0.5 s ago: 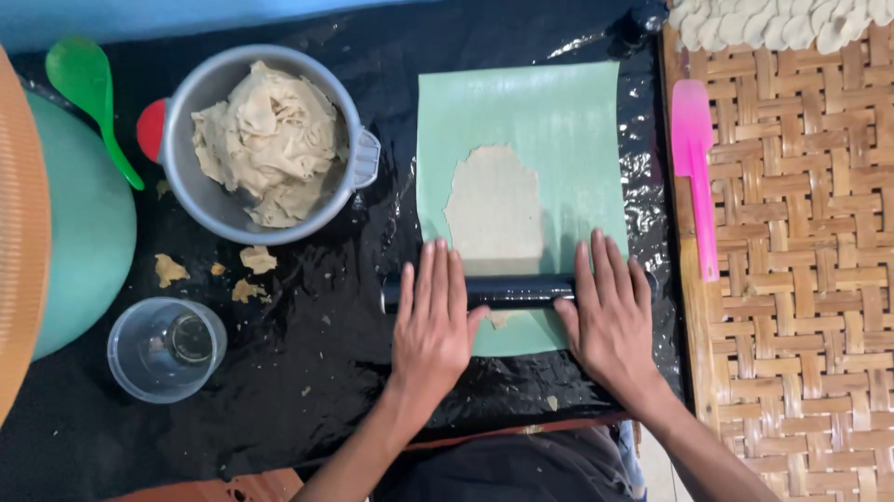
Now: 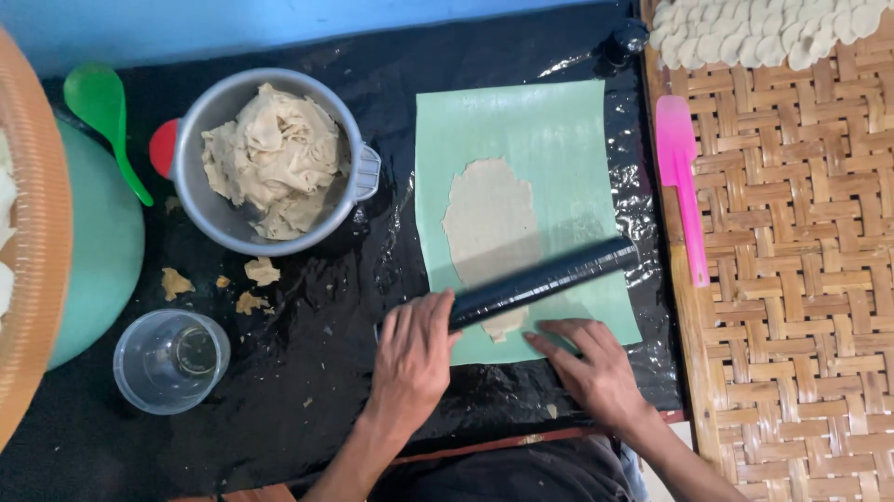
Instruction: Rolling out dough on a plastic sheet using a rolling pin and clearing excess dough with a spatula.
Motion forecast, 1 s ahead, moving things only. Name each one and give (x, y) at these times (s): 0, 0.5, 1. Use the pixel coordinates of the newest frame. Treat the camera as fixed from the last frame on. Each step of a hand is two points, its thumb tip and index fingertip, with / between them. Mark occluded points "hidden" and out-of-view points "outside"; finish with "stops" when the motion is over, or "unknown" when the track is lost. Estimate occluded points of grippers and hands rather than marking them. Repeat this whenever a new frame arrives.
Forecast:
black rolling pin: (514, 290) (517, 297) (512, 258)
light green plastic sheet with flattened dough: (520, 220) (514, 192) (514, 192)
left hand: (457, 331)/(447, 289) (457, 326)/(455, 285) (473, 239)/(437, 181)
right hand: (552, 358)/(529, 334) (543, 316)/(544, 284) (532, 227)/(541, 177)

